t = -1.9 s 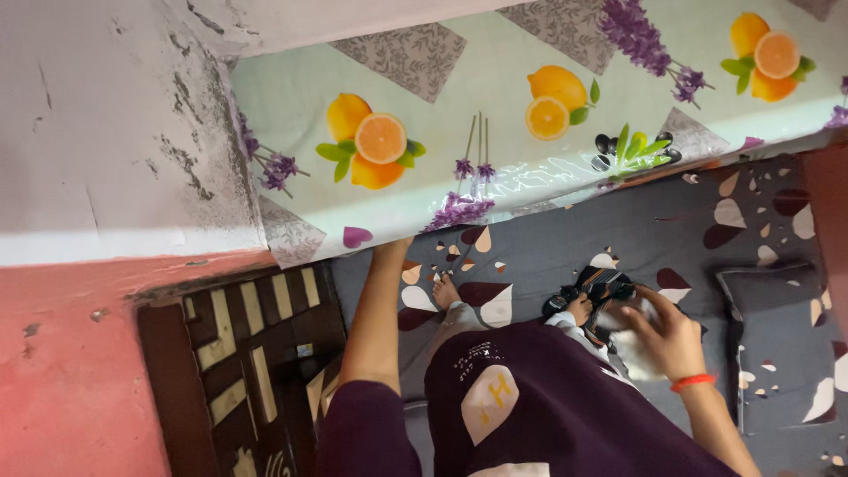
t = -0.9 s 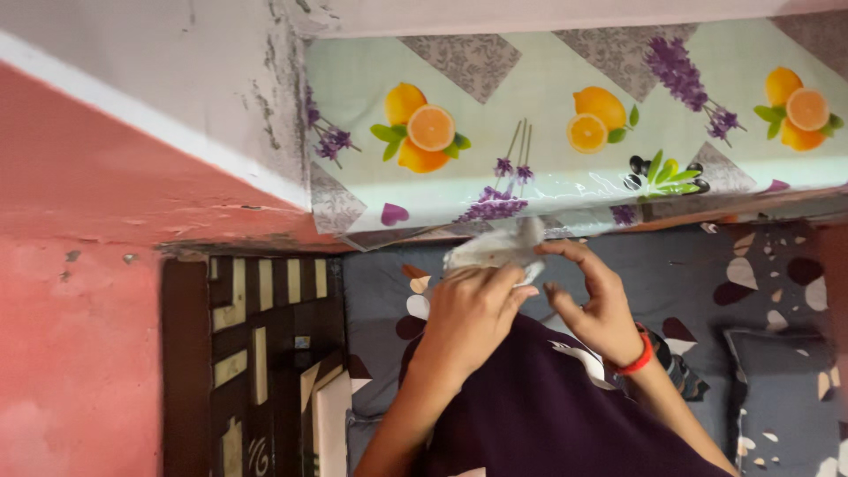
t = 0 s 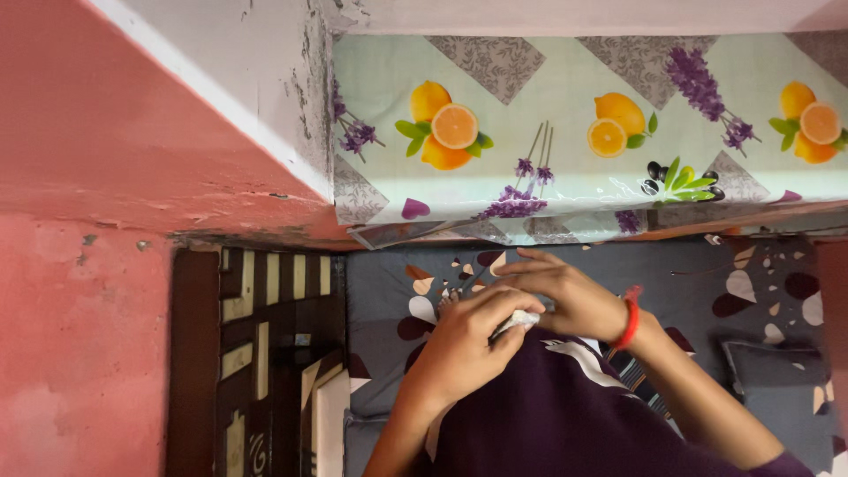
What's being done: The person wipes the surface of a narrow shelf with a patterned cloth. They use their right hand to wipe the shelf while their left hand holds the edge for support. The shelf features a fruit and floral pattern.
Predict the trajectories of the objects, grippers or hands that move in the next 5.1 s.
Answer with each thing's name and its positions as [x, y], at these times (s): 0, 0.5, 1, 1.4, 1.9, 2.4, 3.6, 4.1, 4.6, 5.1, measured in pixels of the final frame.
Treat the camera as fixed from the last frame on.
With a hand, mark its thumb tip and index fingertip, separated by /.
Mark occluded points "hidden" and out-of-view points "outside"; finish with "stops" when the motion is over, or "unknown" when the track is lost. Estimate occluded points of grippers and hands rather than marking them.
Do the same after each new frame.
grey cloth with red floral print: [522, 319] [540, 220] [464, 138] [480, 134] [417, 165] [630, 143] [470, 169] [442, 149] [422, 173] [402, 165]
left hand: [525, 326]/[533, 307] [491, 290]/[482, 259] [397, 245]/[363, 210] [386, 244]/[361, 203] [390, 242]/[379, 199] [376, 242]/[364, 202] [380, 244]/[366, 206] stops
right hand: [531, 316]/[505, 285] [560, 161]/[542, 139] [443, 156]/[420, 131] [443, 171]/[416, 138] [397, 203]/[379, 164] [584, 142]/[598, 99] [448, 214]/[426, 174] [411, 166]/[389, 128] [406, 220]/[376, 189] [385, 211]/[354, 182]

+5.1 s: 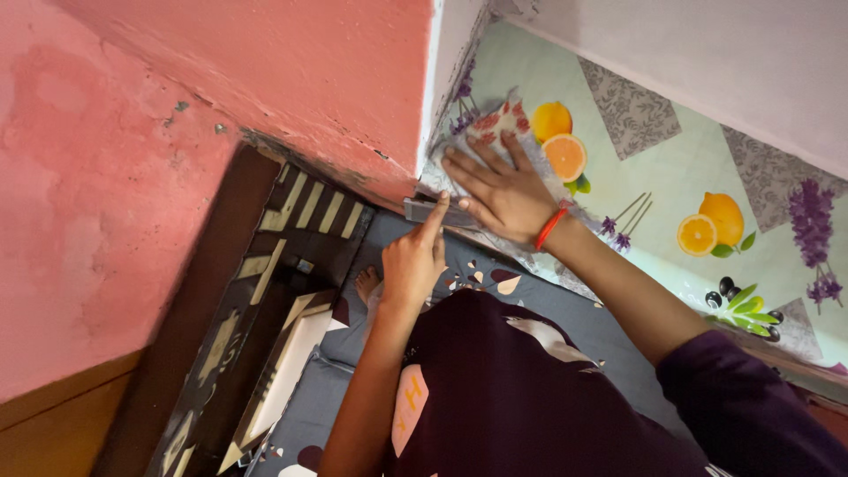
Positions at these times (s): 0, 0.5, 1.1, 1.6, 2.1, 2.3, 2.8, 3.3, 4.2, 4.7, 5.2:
grey cloth with red floral print: [501, 166] [650, 164] [496, 170] [681, 202] [571, 207] [514, 183] [524, 128] [590, 145] [551, 185] [668, 228] [745, 263]
left hand: [438, 235]/[443, 191] [435, 235]/[442, 195] [436, 235]/[443, 194] [431, 236]/[438, 196] [442, 242]/[451, 203] [450, 246]/[458, 207] [447, 248]/[457, 209] [443, 242]/[452, 201] stops
right hand: [463, 202]/[446, 160] [612, 152]/[631, 111] [458, 204]/[449, 157] [652, 175]/[678, 138] [531, 236]/[535, 192] [474, 234]/[466, 188] [480, 117]/[498, 75] [553, 125]/[581, 88] [518, 183]/[540, 142] [634, 213]/[663, 178] [717, 233]/[758, 212]

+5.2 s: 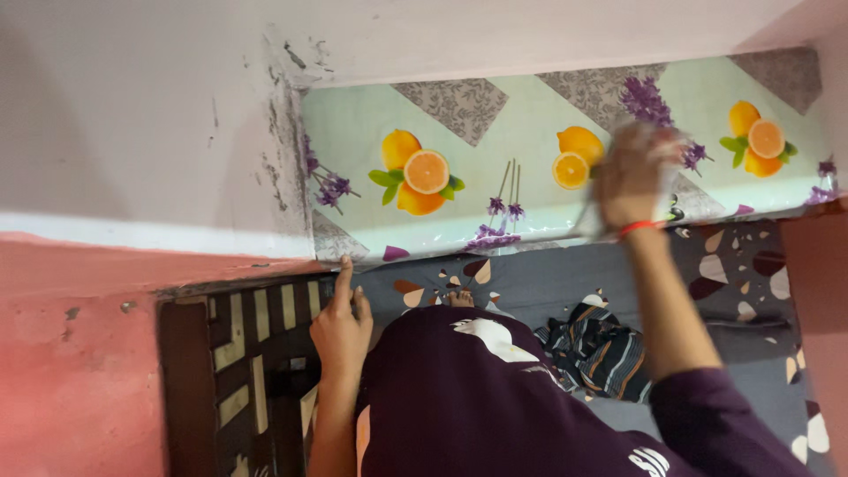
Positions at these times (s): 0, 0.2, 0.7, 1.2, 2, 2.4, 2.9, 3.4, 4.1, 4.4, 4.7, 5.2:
grey cloth with red floral print: [639, 175] [495, 191] [541, 186] [620, 192] [403, 243] [389, 220] [379, 166] [501, 151] [448, 241] [389, 254] [394, 208] [393, 187]
left hand: [358, 290]/[345, 259] [361, 291]/[349, 260] [359, 292]/[347, 259] [364, 295]/[354, 259] [353, 299]/[334, 263] [353, 300]/[335, 265] [355, 304]/[335, 264] [358, 305]/[338, 265] [364, 307]/[344, 270] [362, 312]/[344, 273] stops
right hand: [602, 160]/[627, 125] [459, 196]/[468, 152] [508, 188]/[517, 145] [581, 184]/[604, 143] [380, 299]/[354, 263] [352, 252]/[340, 209] [336, 168]/[335, 125] [463, 142]/[472, 97] [419, 267]/[409, 221] [354, 284]/[341, 239] [351, 213]/[348, 173] [355, 193]/[349, 158]

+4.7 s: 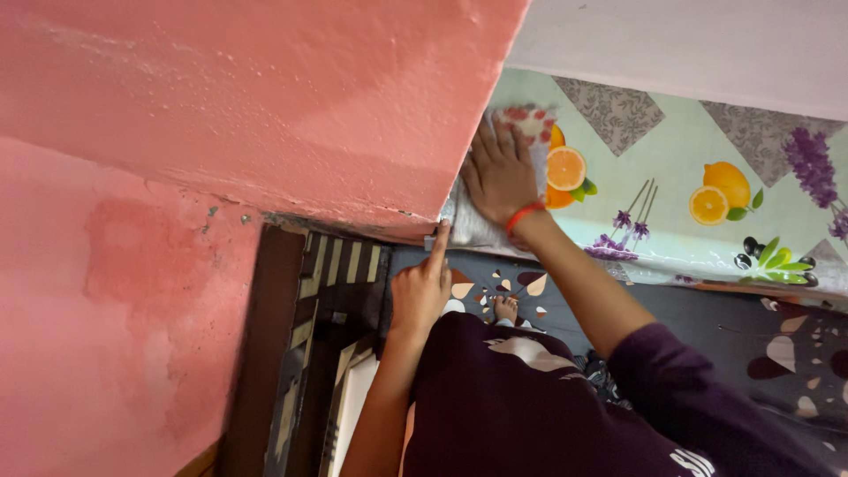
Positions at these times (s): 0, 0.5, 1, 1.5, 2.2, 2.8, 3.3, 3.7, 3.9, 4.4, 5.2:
grey cloth with red floral print: [506, 170] [508, 151] [511, 130] [681, 159] [527, 210] [541, 173] [723, 199] [509, 187] [560, 195] [729, 221] [677, 219]
right hand: [465, 165]/[471, 127] [471, 147]/[472, 114] [478, 122]/[486, 80] [651, 141]/[675, 102] [487, 233]/[493, 187] [505, 172]/[522, 129] [682, 182]/[718, 148] [470, 206]/[484, 161] [522, 206]/[538, 162] [689, 199]/[730, 170] [641, 206]/[669, 171]

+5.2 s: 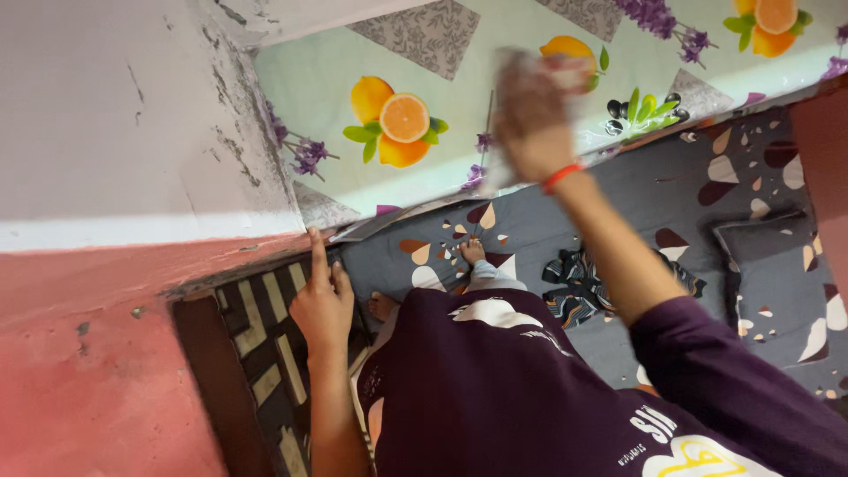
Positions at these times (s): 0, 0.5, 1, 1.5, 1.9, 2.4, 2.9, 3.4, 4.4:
grey cloth with red floral print: [538, 113] [420, 148] [569, 108] [472, 145] [361, 160] [341, 104] [473, 60] [554, 68] [518, 99]
left hand: [335, 265]/[312, 230] [338, 262]/[314, 227] [334, 262]/[312, 228] [341, 258]/[317, 224] [344, 265]/[321, 229] [346, 270]/[322, 230] [345, 264]/[321, 226] [363, 234]/[330, 204] [391, 131]/[335, 101]
right hand: [501, 116]/[508, 68] [391, 176]/[383, 127] [529, 108]/[542, 61] [427, 171]/[428, 123] [314, 196]/[298, 149] [288, 122]/[275, 74] [429, 66]/[427, 15] [518, 66]/[520, 19] [651, 32]/outside

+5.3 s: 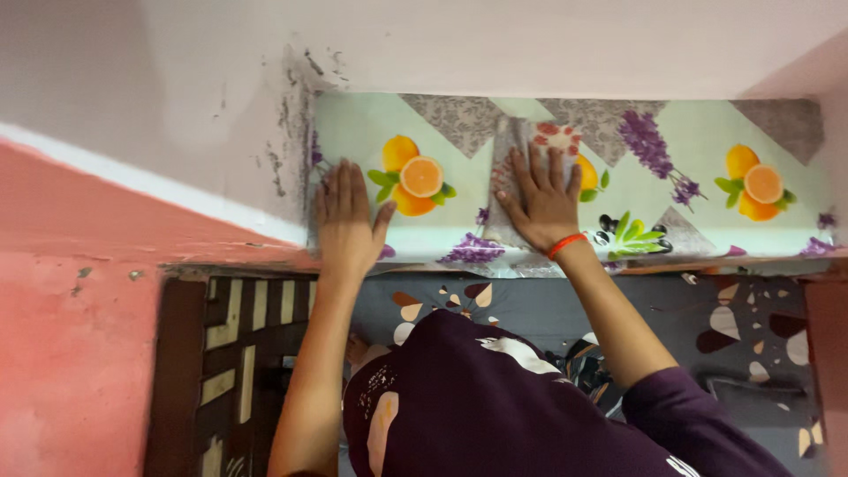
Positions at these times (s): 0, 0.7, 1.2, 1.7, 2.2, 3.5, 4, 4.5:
grey cloth with red floral print: [535, 183] [516, 191] [417, 204] [589, 196] [460, 199] [387, 197] [415, 196] [416, 196]
left hand: [391, 202]/[354, 168] [350, 274]/[344, 252] [335, 278]/[342, 258] [329, 282]/[333, 261] [331, 287]/[334, 267] [327, 285]/[329, 282] stops
right hand: [501, 197]/[516, 150] [483, 206]/[477, 178] [382, 228]/[380, 189] [544, 198]/[571, 163] [417, 214]/[429, 174] [345, 223]/[347, 184] [369, 219]/[376, 178] [368, 220]/[373, 178]

